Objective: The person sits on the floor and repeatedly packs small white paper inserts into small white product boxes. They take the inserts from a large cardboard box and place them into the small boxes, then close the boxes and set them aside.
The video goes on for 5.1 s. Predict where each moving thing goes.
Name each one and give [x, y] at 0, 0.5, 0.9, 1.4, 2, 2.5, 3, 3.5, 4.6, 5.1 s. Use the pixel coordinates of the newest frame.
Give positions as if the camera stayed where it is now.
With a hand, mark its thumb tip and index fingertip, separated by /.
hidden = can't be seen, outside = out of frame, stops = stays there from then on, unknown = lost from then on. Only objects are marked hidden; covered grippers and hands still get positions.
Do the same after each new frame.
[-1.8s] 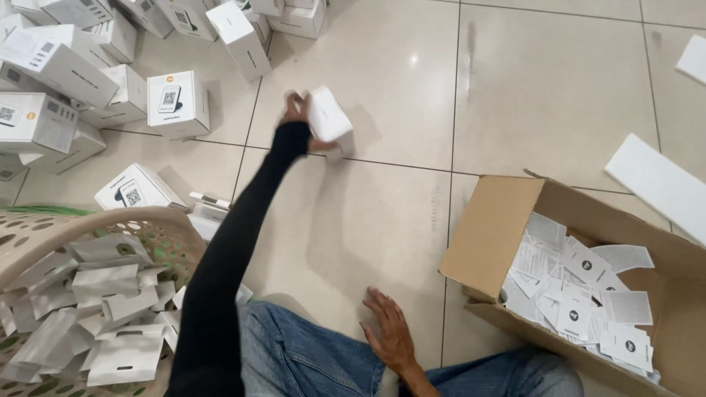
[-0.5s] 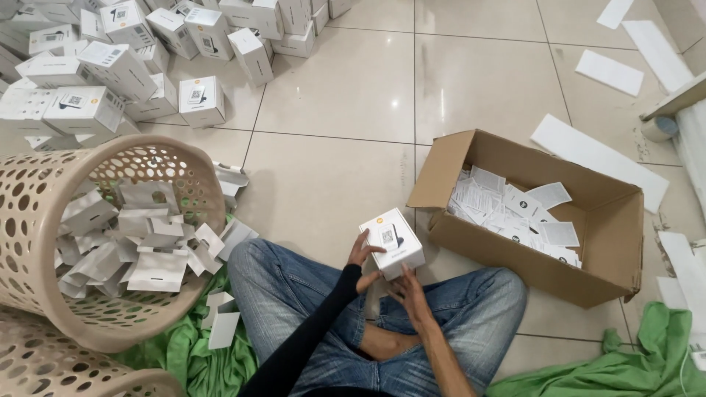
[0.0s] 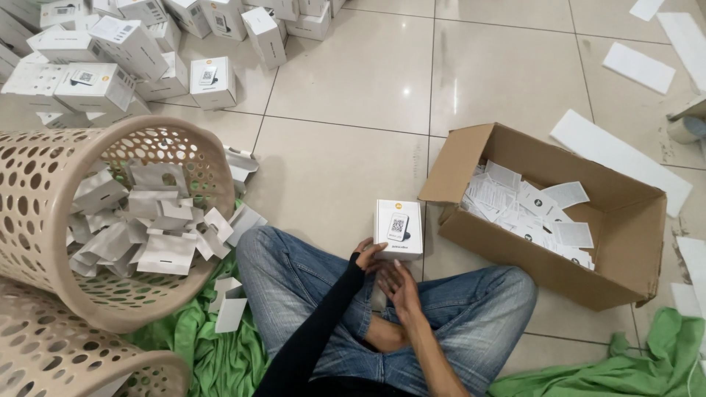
white product box with hinged lid: [398, 229] [383, 243] [383, 233] [397, 228] [412, 191] stops
left hand: [382, 244]/[372, 239] [367, 248]/[348, 242] [364, 272]/[377, 241] [381, 182]/[374, 146] [487, 194]/[497, 186] [523, 183]/[515, 186] [511, 173]/[510, 167] [510, 165]/[505, 168] [507, 171]/[504, 174] [515, 176]/[510, 166]
right hand: [397, 263]/[391, 261] [400, 265]/[406, 261] [407, 272]/[415, 259] [399, 280]/[394, 263] [526, 219]/[530, 192] [572, 194]/[571, 188] [512, 230]/[511, 208] [556, 200]/[556, 202] [557, 222]/[553, 227] [551, 208]/[546, 201]

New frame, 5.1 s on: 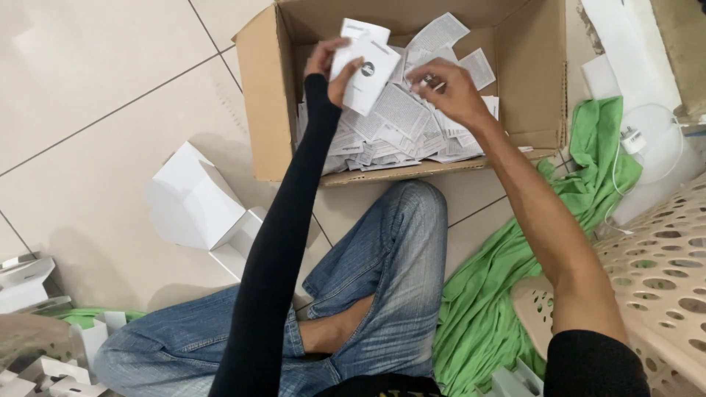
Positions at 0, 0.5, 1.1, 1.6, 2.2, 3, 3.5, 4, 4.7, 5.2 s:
white product box with hinged lid: [225, 227] [225, 227] [225, 227] [225, 227] [225, 227] [252, 236] [271, 207] [271, 207] [251, 208] [275, 190]
bunch of white Jio leaflets: [364, 68] [359, 63] [359, 76] [351, 71] [300, 186] [285, 215] [281, 217] [281, 217] hidden hidden
folded white cardboard insert with slot: [166, 393] [166, 393] [166, 393] [166, 393] [166, 393] [166, 393] outside [285, 293] [257, 223] [272, 201]
left hand: [359, 59]/[347, 43] [350, 56]/[346, 54] [354, 74]/[351, 73] [341, 78]/[341, 71] [279, 215]/[269, 201] [221, 319]/[166, 316] outside [227, 364]/[197, 340] [232, 320]/[215, 310] outside
right hand: [419, 82]/[411, 71] [401, 121]/[404, 117] [395, 117]/[394, 107] [399, 124]/[406, 117] [317, 231]/[310, 220] [261, 315]/[249, 307] outside [254, 340]/[235, 324] [220, 288]/[211, 286] outside

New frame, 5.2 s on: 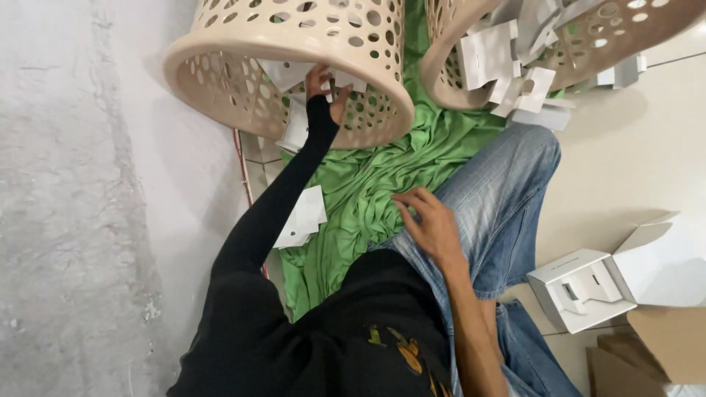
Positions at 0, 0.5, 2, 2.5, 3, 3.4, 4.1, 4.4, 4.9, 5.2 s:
white product box with hinged lid: [585, 289] [585, 289] [585, 289] [585, 289] [585, 289] [585, 289] [569, 313] [559, 295] [594, 276] [580, 280]
folded white cardboard tray with round holes: hidden hidden [400, 199] [618, 329] outside outside outside outside outside outside
left hand: [350, 90]/[335, 65] [317, 60]/[313, 58] [373, 215]/[381, 205] [499, 227]/[502, 231] [565, 346]/[620, 320] [598, 321]/[639, 301] [571, 312]/[623, 296] [578, 299]/[628, 255] [648, 276]/[680, 250] [607, 286]/[659, 268]
right hand: [400, 203]/[397, 194] [405, 196]/[402, 189] [407, 216]/[411, 190] [508, 319]/[578, 308] outside/[644, 396] [633, 388]/[684, 373] [618, 367]/[650, 357] [618, 337]/[662, 341] [691, 331]/[691, 330] [611, 312]/[645, 316]

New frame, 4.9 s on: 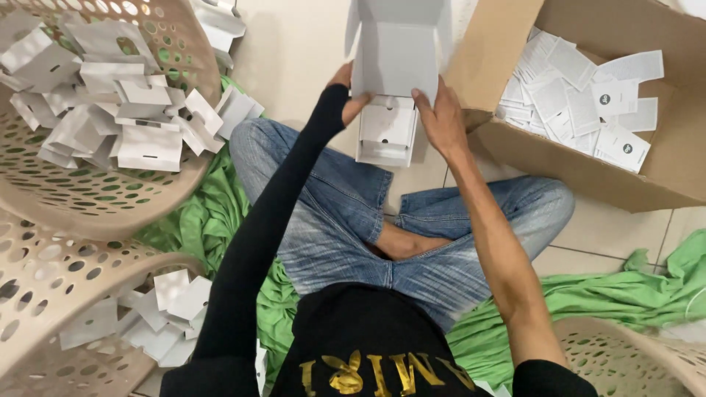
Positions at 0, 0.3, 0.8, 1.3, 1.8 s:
white product box with hinged lid: [389, 110] [391, 122] [391, 128] [390, 124] [374, 143]
left hand: [370, 95]/[357, 58] [370, 130]/[361, 87] [378, 135]/[369, 87] [374, 120]/[365, 83] [322, 169]/[360, 116]
right hand: [414, 91]/[424, 81] [400, 130]/[411, 105] [394, 135]/[415, 92] [403, 131]/[418, 98] [419, 162]/[398, 119]

